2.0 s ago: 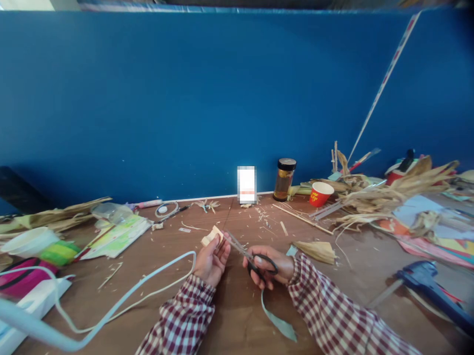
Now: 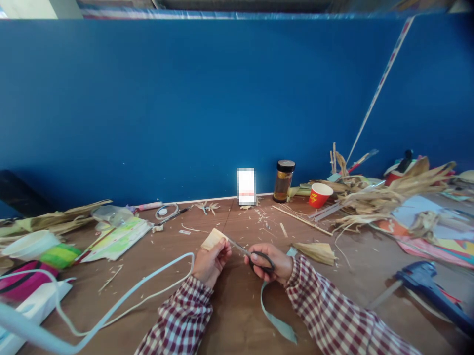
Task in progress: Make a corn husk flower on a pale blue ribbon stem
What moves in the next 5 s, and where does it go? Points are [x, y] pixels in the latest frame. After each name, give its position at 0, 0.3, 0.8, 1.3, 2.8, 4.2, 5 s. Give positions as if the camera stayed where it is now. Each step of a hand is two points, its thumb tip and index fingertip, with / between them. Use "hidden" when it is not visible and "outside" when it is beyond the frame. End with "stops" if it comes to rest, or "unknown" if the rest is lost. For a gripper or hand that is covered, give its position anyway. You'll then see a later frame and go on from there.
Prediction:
black-handled scissors: [250, 255] [255, 249] [259, 241] [263, 245] [264, 258] [267, 235] [247, 261]
wide corn husk piece: [213, 239] [212, 239] [216, 238] [224, 241] [230, 244] [240, 241] [238, 241]
narrow corn husk strip: hidden hidden hidden hidden [246, 235] [231, 240] [225, 237]
left hand: [225, 240]/[225, 240] [223, 240]/[223, 240] [223, 240]/[224, 238] [234, 243]/[230, 244] [235, 247]/[227, 235] [236, 244]/[234, 243] [230, 240]/[229, 242]
right hand: [249, 255]/[247, 263] [257, 245]/[252, 253] [264, 252]/[262, 234] [261, 243]/[259, 234] [255, 239]/[253, 238] [272, 234]/[269, 235] [241, 269]/[238, 262]

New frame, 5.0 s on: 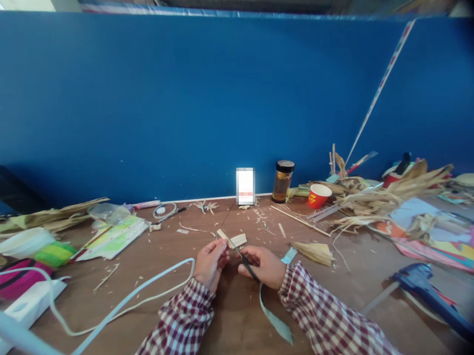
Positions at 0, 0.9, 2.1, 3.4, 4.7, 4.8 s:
left hand: [228, 240]/[227, 242] [227, 242]/[228, 243] [227, 242]/[228, 244] [237, 245]/[234, 248] [229, 243]/[228, 243] [228, 243]/[228, 243]
right hand: [239, 269]/[236, 262] [239, 268]/[235, 261] [239, 266]/[237, 262] [239, 259]/[240, 246] [236, 267]/[233, 264] [236, 267]/[233, 265]

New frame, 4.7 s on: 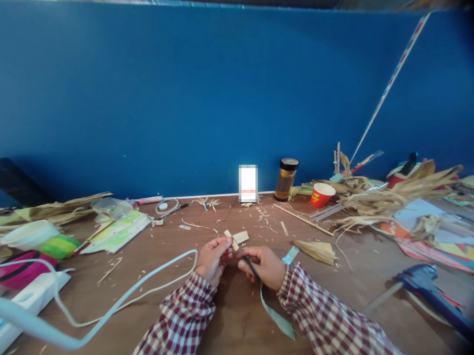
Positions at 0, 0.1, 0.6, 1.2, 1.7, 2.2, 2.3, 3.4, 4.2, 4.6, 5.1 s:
black-handled scissors: [247, 259] [247, 259] [251, 252] [271, 231] [268, 232] [269, 231] [268, 231] [280, 235] stops
left hand: [231, 239]/[230, 240] [231, 240]/[231, 240] [230, 238]/[228, 239] [232, 242]/[232, 229] [234, 248]/[239, 243] [238, 247]/[241, 244] [237, 247]/[241, 245] [232, 243]/[234, 239] [245, 246]/[243, 245] [243, 245]/[241, 246] [245, 246]/[241, 249]
right hand: [238, 264]/[235, 260] [238, 264]/[236, 261] [244, 255]/[243, 245] [266, 248]/[272, 223] [271, 241]/[274, 223] [270, 238]/[273, 234] [271, 236]/[272, 234] [255, 242]/[252, 233] [250, 244]/[250, 245] stops

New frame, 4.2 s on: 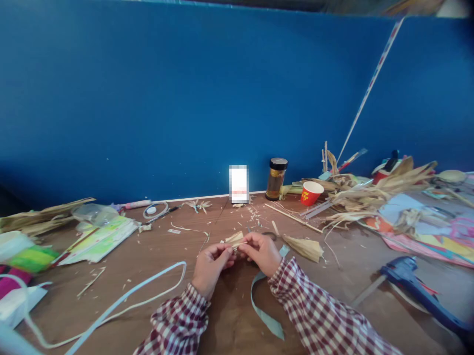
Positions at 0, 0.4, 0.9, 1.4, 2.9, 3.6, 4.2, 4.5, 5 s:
wide corn husk piece: [234, 239] [235, 240] [235, 241] [237, 245] [240, 267] [237, 259] stops
left hand: [234, 248]/[233, 247] [233, 247]/[231, 248] [234, 248]/[231, 251] [235, 250]/[223, 248] [250, 271]/[248, 252] [246, 263]/[240, 248] [245, 263]/[240, 260] stops
right hand: [240, 245]/[240, 246] [240, 243]/[241, 247] [239, 246]/[242, 246] [239, 245]/[248, 238] [248, 264]/[240, 249] [241, 257]/[244, 247] [240, 258]/[242, 247] [240, 253]/[243, 252] [238, 251]/[242, 254]

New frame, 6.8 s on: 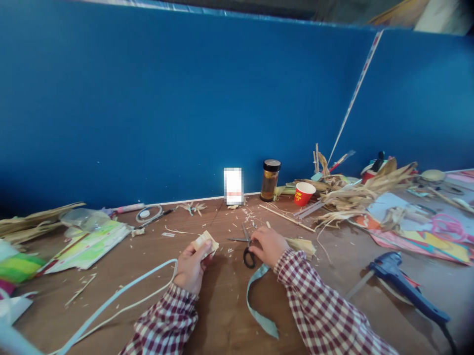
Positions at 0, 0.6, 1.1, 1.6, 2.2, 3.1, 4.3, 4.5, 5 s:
black-handled scissors: [249, 247] [251, 246] [246, 235] [230, 253] [227, 268] [228, 263] [229, 260] stops
wide corn husk piece: [205, 243] [200, 243] [198, 240] stops
left hand: [212, 242]/[210, 239] [206, 240]/[204, 239] [203, 239]/[201, 237] stops
right hand: [251, 247]/[253, 240] [252, 248]/[257, 249] [252, 241]/[252, 243] [232, 265]/[226, 250] [237, 266]/[227, 274] [238, 261]/[227, 271] [239, 257]/[228, 267] [238, 255]/[228, 265] [237, 253]/[229, 266]

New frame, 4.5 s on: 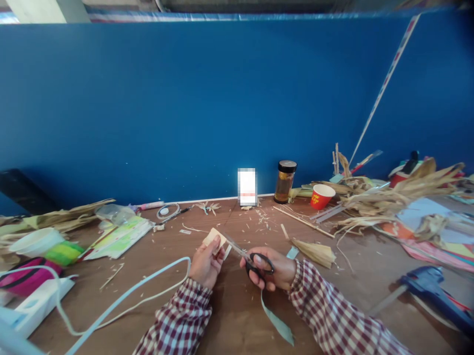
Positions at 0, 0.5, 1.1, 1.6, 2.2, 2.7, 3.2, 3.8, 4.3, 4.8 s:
black-handled scissors: [248, 258] [248, 258] [259, 252] [262, 251] [260, 254] stops
wide corn husk piece: [214, 238] [213, 238] [211, 237] [217, 240] [236, 251] [236, 250] [223, 244] [224, 243] [241, 251] [246, 241]
narrow corn husk strip: hidden hidden hidden hidden hidden [245, 245] [254, 234] [259, 220] stops
left hand: [219, 239]/[217, 237] [218, 237]/[216, 236] [214, 238]/[212, 235] [221, 240]/[221, 239] [245, 254]/[243, 257] [244, 250]/[242, 254] [230, 240]/[227, 241] [231, 243]/[227, 241] [246, 255]/[243, 244] [240, 247]/[237, 239]
right hand: [254, 256]/[243, 265] [253, 254]/[244, 266] [251, 256]/[253, 247] [265, 267]/[263, 254] [242, 263]/[249, 255] [249, 252]/[248, 246] [259, 238]/[259, 238] [256, 257]/[264, 251] [250, 254]/[247, 249] [251, 246]/[252, 247]

